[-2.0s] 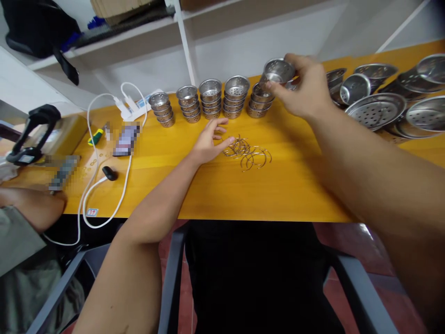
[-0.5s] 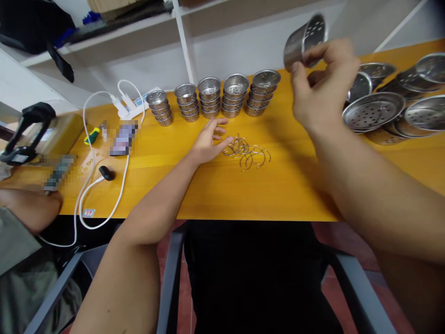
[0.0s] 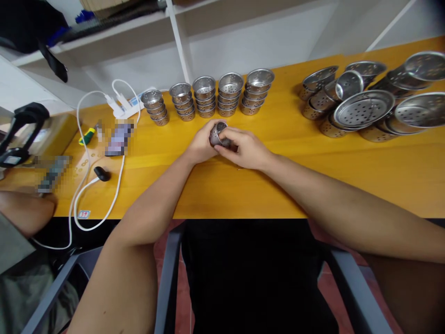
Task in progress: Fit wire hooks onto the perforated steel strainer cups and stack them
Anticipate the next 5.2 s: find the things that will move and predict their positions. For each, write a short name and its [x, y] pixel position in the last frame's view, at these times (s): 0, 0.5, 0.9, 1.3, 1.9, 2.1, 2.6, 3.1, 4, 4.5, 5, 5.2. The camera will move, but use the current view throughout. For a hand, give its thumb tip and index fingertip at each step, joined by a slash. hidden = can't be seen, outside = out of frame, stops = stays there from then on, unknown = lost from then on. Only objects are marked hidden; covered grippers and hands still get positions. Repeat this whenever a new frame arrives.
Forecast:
perforated steel strainer cup: [220, 135] [220, 135] [220, 135] [219, 134] [221, 135] [215, 129] [217, 130] [220, 131] [275, 77] [291, 72] [278, 94] [275, 99]
left hand: [226, 149]/[225, 123] [225, 152]/[226, 126] [229, 152]/[227, 126] [230, 149]/[227, 123] [232, 149]/[225, 124] [229, 142]/[218, 119] [229, 142]/[219, 122] [230, 139]/[222, 127] [224, 136]/[220, 119] stops
right hand: [215, 149]/[222, 147] [224, 152]/[230, 146] [222, 149]/[231, 148] [221, 144]/[231, 144] [225, 144]/[233, 143] [222, 149]/[232, 148] [222, 147]/[227, 136] [223, 145]/[227, 142] [273, 98]/[270, 91] [289, 92]/[287, 83] unknown

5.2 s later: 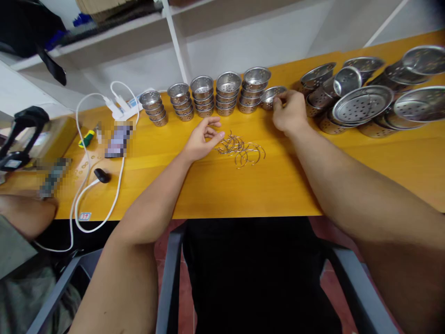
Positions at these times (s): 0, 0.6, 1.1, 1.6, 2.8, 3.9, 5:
perforated steel strainer cup: [346, 82] [346, 82] [346, 82] [333, 81] [219, 123] [222, 126] [220, 127]
perforated steel strainer cup: [332, 89] [332, 89] [332, 89] [322, 90] [213, 135] stops

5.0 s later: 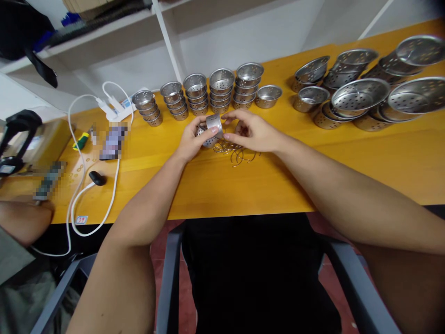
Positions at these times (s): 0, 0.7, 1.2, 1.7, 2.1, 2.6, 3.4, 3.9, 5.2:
perforated steel strainer cup: [214, 126] [219, 129] [246, 102] [250, 114] [250, 114] [258, 112] [280, 80] [277, 81] [272, 95]
left hand: [216, 129]/[213, 121] [222, 137]/[217, 122] [219, 133]/[213, 117] [221, 138]/[210, 115] [221, 137]/[210, 116] [220, 135]/[210, 116] [219, 137]/[210, 116] [220, 138]/[211, 117] [223, 139]/[212, 117]
right hand: [219, 138]/[218, 123] [220, 132]/[216, 119] [230, 111]/[237, 86] [236, 122]/[247, 105] [235, 123]/[245, 107] [248, 121]/[259, 102] [267, 98]/[270, 80] [266, 92]/[272, 82] [261, 106]/[276, 82]

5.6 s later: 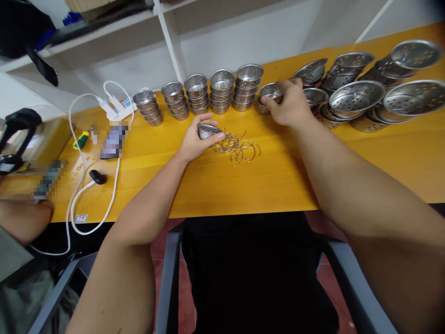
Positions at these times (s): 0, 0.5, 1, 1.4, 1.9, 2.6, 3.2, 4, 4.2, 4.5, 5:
perforated steel strainer cup: [209, 132] [209, 132] [210, 132] [207, 128] [209, 128] [211, 131] [211, 129] [212, 131] [211, 130] [213, 131] [218, 128]
left hand: [223, 138]/[212, 118] [224, 139]/[213, 117] [223, 139]/[212, 117] [222, 141]/[208, 114] [224, 140]/[208, 114] [218, 144]/[216, 122] [226, 144]/[213, 118] [225, 146]/[215, 122] [225, 146]/[215, 121] [227, 147]/[216, 121] [230, 143]/[221, 118]
right hand: [260, 103]/[269, 87] [247, 107]/[253, 91] [250, 106]/[257, 84] [257, 108]/[273, 79] [248, 101]/[245, 82] [218, 142]/[208, 143] [218, 145]/[210, 147] [216, 148]/[203, 135] [215, 149]/[209, 141] [216, 145]/[218, 140] [217, 140]/[220, 138]

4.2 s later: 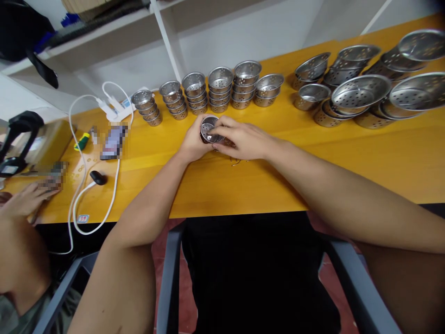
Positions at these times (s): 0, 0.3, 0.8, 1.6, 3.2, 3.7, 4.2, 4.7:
perforated steel strainer cup: [265, 97] [265, 97] [265, 97] [264, 98] [259, 110] stops
perforated steel strainer cup: [268, 84] [268, 84] [268, 84] [269, 86] [283, 64] [265, 98] stops
perforated steel strainer cup: [210, 130] [212, 130] [216, 127] [206, 122] stops
left hand: [224, 145]/[214, 121] [226, 146]/[215, 120] [230, 143]/[220, 117] [218, 135]/[200, 109] [220, 135]/[205, 109] stops
right hand: [214, 148]/[208, 140] [215, 145]/[217, 140] [215, 140]/[219, 137] [249, 98]/[258, 80] [263, 87]/[269, 85] [257, 112]/[264, 111] [248, 109]/[258, 87] [244, 107]/[253, 90]

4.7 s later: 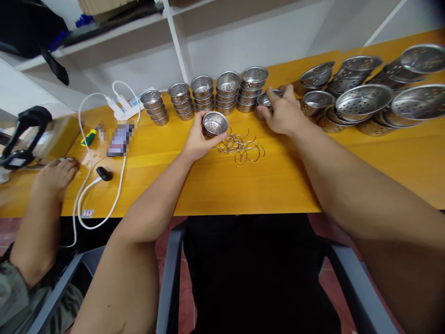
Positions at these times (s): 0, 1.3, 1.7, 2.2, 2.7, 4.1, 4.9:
perforated steel strainer cup: [263, 111] [266, 113] [266, 113] [268, 109] [269, 110] [272, 99] [272, 99]
perforated steel strainer cup: [268, 99] [266, 105] [266, 105] [269, 101] [270, 102] [276, 90] [276, 90]
perforated steel strainer cup: [215, 124] [280, 83] [276, 92] [277, 89] [277, 90] [281, 77] [281, 77]
perforated steel strainer cup: [316, 101] [316, 101] [316, 101] [316, 101] [316, 101] hidden [220, 129]
left hand: [224, 139]/[212, 112] [222, 136]/[218, 114] [222, 135]/[218, 116] [222, 136]/[219, 118] [223, 136]/[219, 118] [223, 136]/[221, 122] [231, 148]/[220, 113]
right hand: [249, 110]/[259, 94] [267, 96]/[285, 67] [265, 106]/[279, 80] [260, 110]/[263, 84] [269, 97]/[277, 72] [275, 110]/[290, 91] [229, 142]/[212, 133]

